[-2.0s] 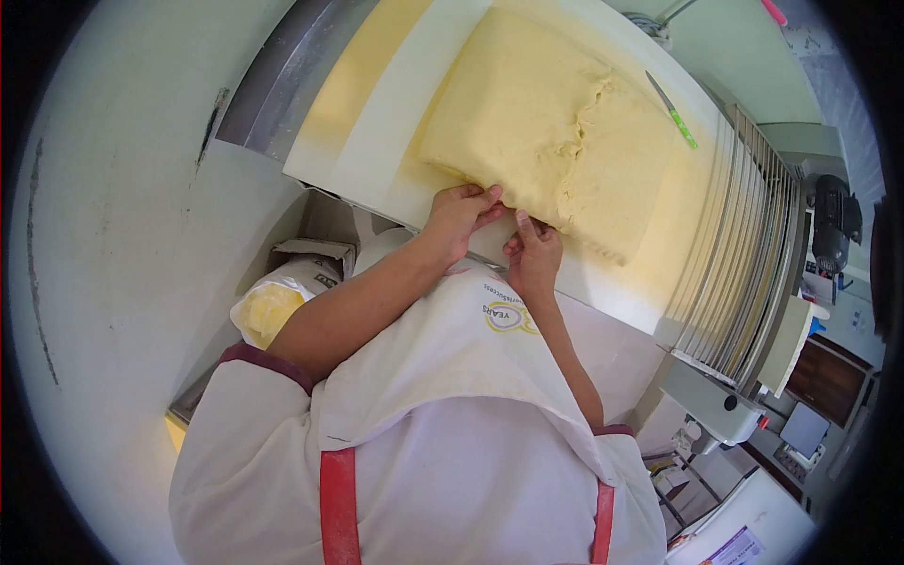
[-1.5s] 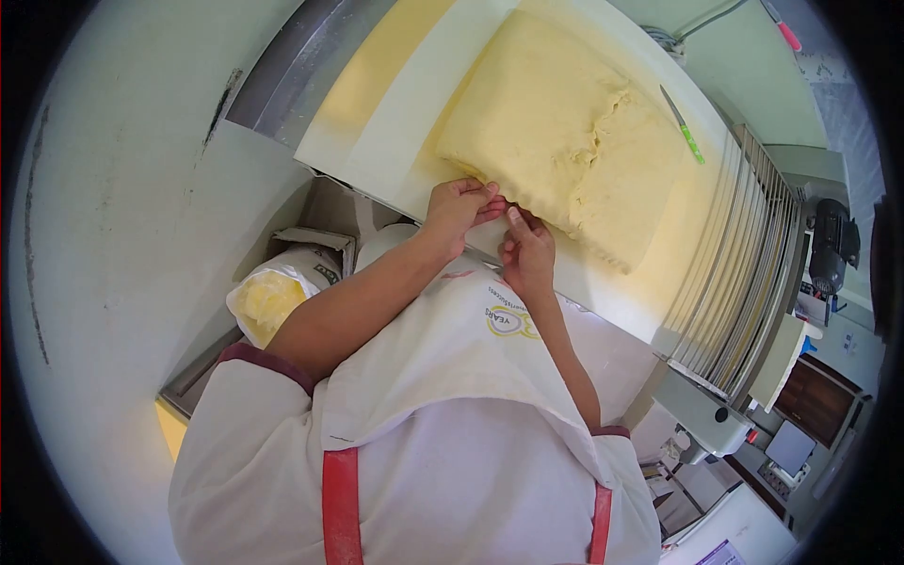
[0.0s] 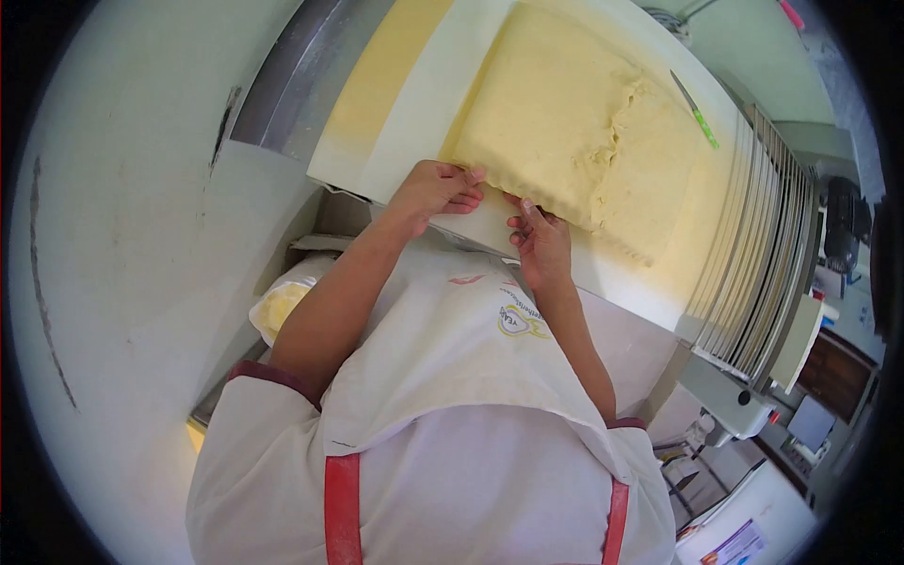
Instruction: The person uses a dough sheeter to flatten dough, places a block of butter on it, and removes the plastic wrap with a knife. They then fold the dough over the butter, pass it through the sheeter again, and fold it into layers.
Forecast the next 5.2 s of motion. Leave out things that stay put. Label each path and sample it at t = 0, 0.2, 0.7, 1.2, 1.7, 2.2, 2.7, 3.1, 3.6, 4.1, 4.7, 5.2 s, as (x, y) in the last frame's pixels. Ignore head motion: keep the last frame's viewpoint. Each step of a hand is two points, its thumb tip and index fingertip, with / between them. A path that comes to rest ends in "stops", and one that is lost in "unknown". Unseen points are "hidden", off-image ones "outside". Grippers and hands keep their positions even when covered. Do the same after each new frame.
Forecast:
folded pale yellow dough slab: (571, 134) (578, 129) (620, 145) (612, 138) (598, 129) (592, 130) (585, 138) (580, 132) stops
green-handled knife: (696, 112) (696, 112) (696, 112) (696, 112) (696, 112) (696, 112) (696, 112) (696, 112) (701, 113) (706, 155) (686, 247) (693, 309)
left hand: (479, 169)/(474, 184) (472, 164)/(469, 178) (567, 226)/(577, 188) (583, 220)/(595, 168) (596, 188)/(606, 145) (602, 145)/(607, 120) (607, 114)/(613, 100) (633, 88)/(615, 88) (657, 91)/(633, 85) (651, 79)/(631, 71) (698, 180)/(712, 153) (710, 253)/(704, 248)
right hand: (528, 197)/(523, 198) (571, 217)/(556, 218) (589, 223)/(596, 229) (606, 193)/(617, 191) (609, 162)/(619, 162) (624, 138)/(629, 140) (639, 106)/(642, 110) (690, 111)/(692, 105) (701, 125)/(705, 114) (709, 157)/(710, 147) (688, 252)/(693, 238) (700, 316)/(700, 294)

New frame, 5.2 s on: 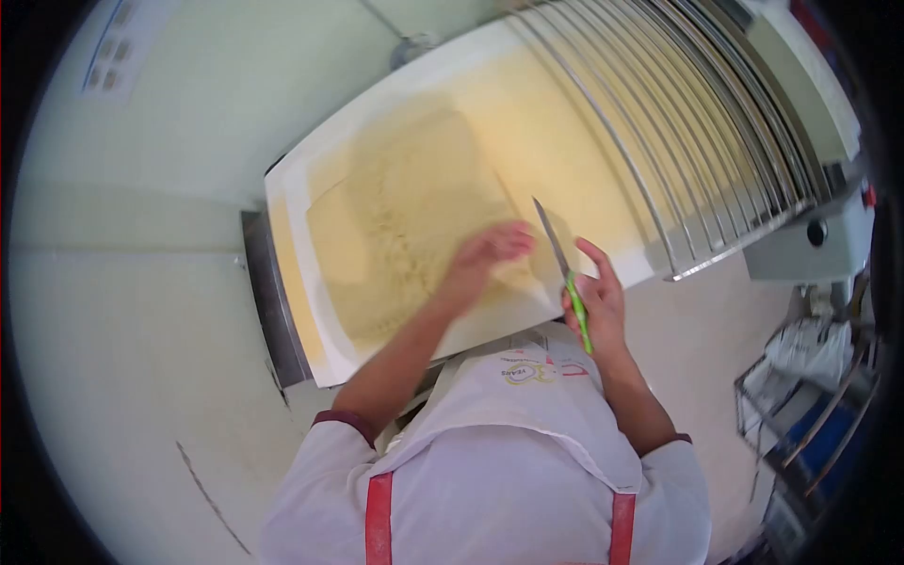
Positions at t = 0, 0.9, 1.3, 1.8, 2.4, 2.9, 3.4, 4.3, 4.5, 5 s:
green-handled knife: (568, 277) (323, 276) (358, 369) (575, 327) hidden hidden hidden hidden hidden hidden
left hand: (499, 229)/(509, 222) (311, 255)/(311, 245) (355, 358)/(352, 348) (487, 312)/(485, 294) (330, 295)/(322, 297) (340, 300)/(338, 298) (345, 322)/(330, 313) (337, 328)/(315, 308) (360, 274)/(336, 247) (332, 251)/(309, 238)
right hand: (573, 279)/(571, 251) (390, 299)/(392, 280) (408, 316)/(405, 299) (591, 324)/(592, 336) (701, 252)/(708, 243) (824, 103)/(820, 101) unknown

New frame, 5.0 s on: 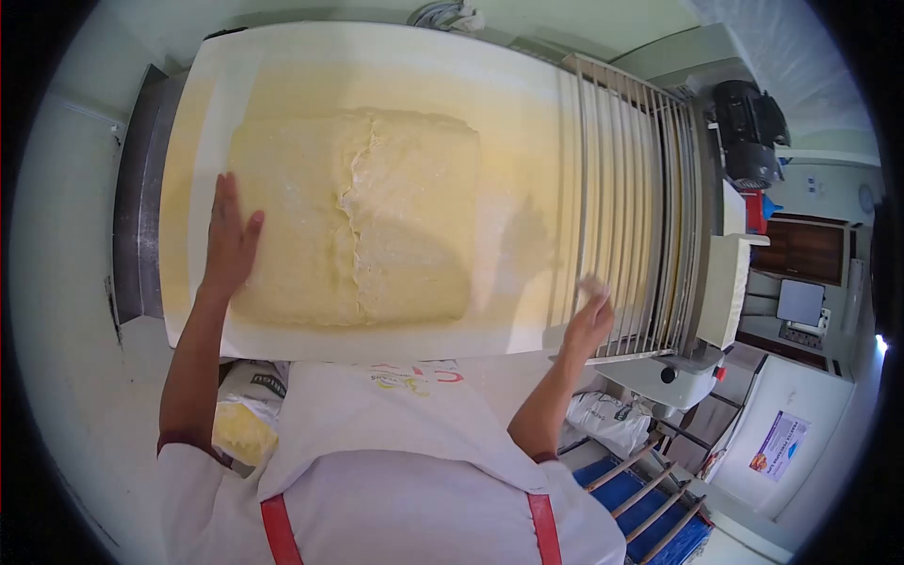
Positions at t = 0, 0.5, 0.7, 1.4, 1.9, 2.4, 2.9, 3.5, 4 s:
folded pale yellow dough slab: (353, 216) (350, 216) (351, 208) (513, 178) (470, 200) (452, 196) (456, 205) stops
left hand: (257, 202)/(233, 169) (261, 137)/(258, 144) (267, 152)/(262, 142) (523, 67)/(528, 45) (428, 92)/(410, 90) (390, 105)/(380, 88) (386, 100)/(373, 78) (397, 111)/(375, 84) (411, 113)/(385, 88)
right hand: (594, 280)/(583, 271) (458, 145)/(454, 149) (487, 149)/(464, 140) (619, 234)/(595, 211) (534, 124)/(536, 120) (475, 107)/(506, 76) (390, 84)/(420, 43) (481, 95)/(518, 66) (549, 116)/(555, 99)

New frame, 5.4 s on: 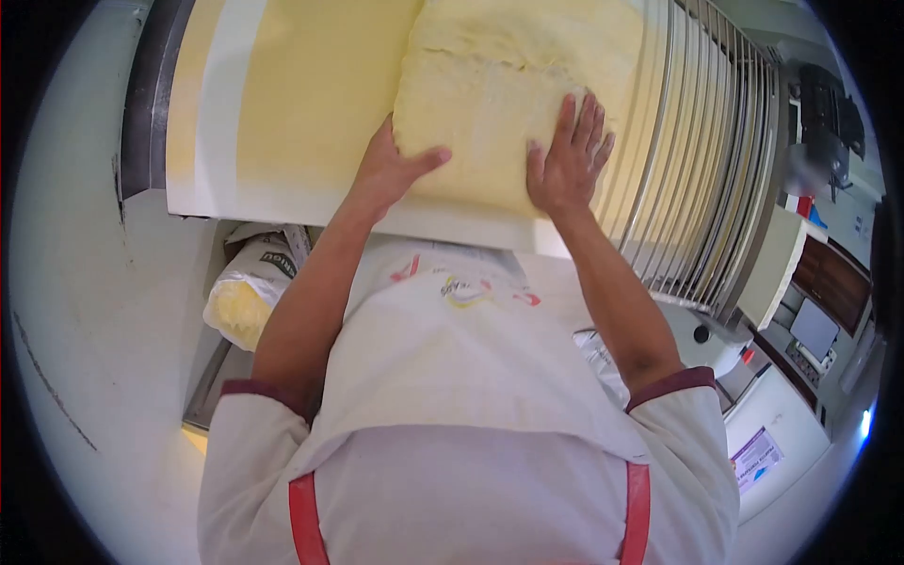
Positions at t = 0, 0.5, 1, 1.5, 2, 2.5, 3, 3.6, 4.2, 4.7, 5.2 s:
left hand: (452, 152)/(426, 111) (429, 154)/(417, 117) (450, 108)/(447, 48) (549, 54)/(557, 12) (607, 94)/(622, 58) (623, 120)/(638, 82) (594, 139)/(609, 88) (537, 88)/(540, 27) (621, 188)/(621, 142) (600, 321)/(581, 320) (673, 373)/(669, 360)

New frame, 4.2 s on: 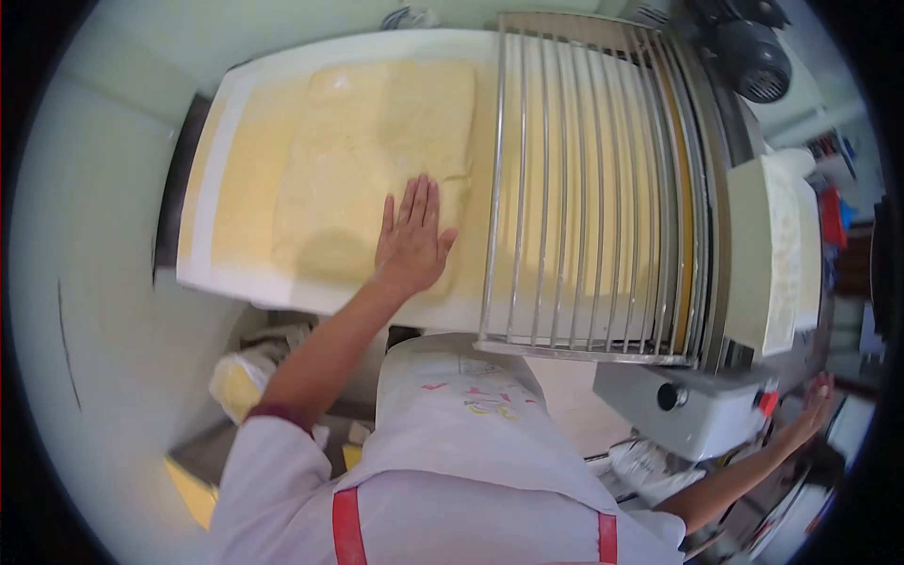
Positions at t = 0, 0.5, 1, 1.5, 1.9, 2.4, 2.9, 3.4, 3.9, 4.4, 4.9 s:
gray sheeter adjustment lever: hidden (674, 439) (668, 421) (669, 448) (671, 458) (665, 449) (673, 432) (670, 423) (656, 438) (655, 451) (654, 430)
left hand: (452, 229)/(430, 183) (449, 382)/(404, 372) (675, 464)/(664, 448) (694, 459)/(691, 448) (697, 461)/(692, 451) (694, 462)/(693, 452) (698, 459)/(694, 448) (691, 453)/(683, 441) (689, 448)/(678, 444) stops
right hand: (820, 387)/(822, 374) (772, 353)/(761, 333) (772, 357)/(757, 342) (767, 373)/(756, 362) (755, 439)/(766, 440) (717, 455)/(716, 454) (653, 450)/(659, 419) (647, 452)/(656, 412) (716, 470)/(713, 469) (771, 404)/(778, 388) (772, 362)/(759, 351)

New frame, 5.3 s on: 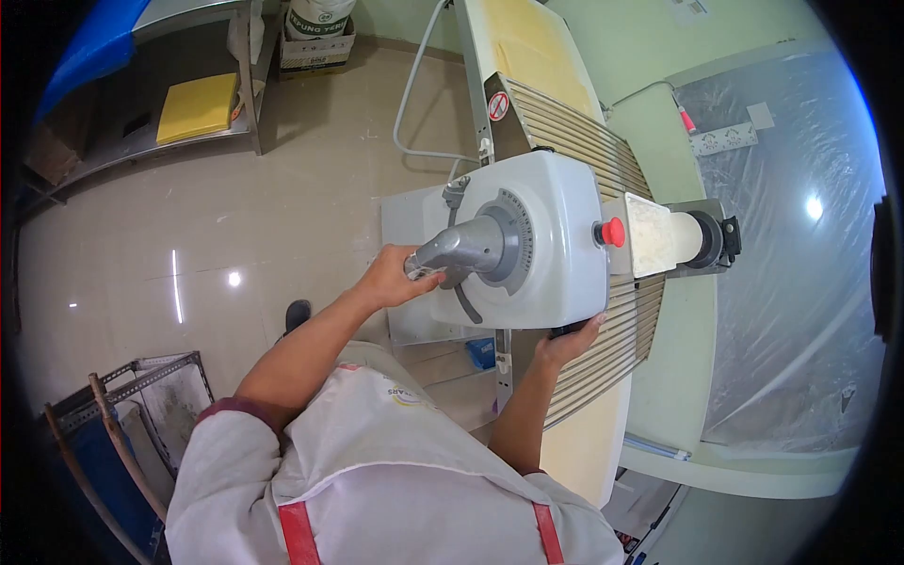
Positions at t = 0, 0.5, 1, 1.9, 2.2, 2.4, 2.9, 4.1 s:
gray sheeter adjustment lever: (441, 253) (444, 243) (445, 237) (441, 253) (433, 252) (434, 249) (432, 225) (439, 230)
left hand: (441, 280)/(430, 271) (456, 271)/(442, 257) (456, 265)/(437, 260) (447, 275)/(428, 279) (435, 267)/(422, 256) (437, 267)/(424, 257) (439, 245)/(420, 217) (454, 253)/(429, 232)
right hand: (605, 318)/(591, 294) (566, 291)/(595, 263) (562, 251)/(587, 216) (528, 139)/(536, 154) (526, 138)/(540, 149) (523, 129)/(539, 143) (586, 441)/(600, 439) (587, 406)/(605, 401)

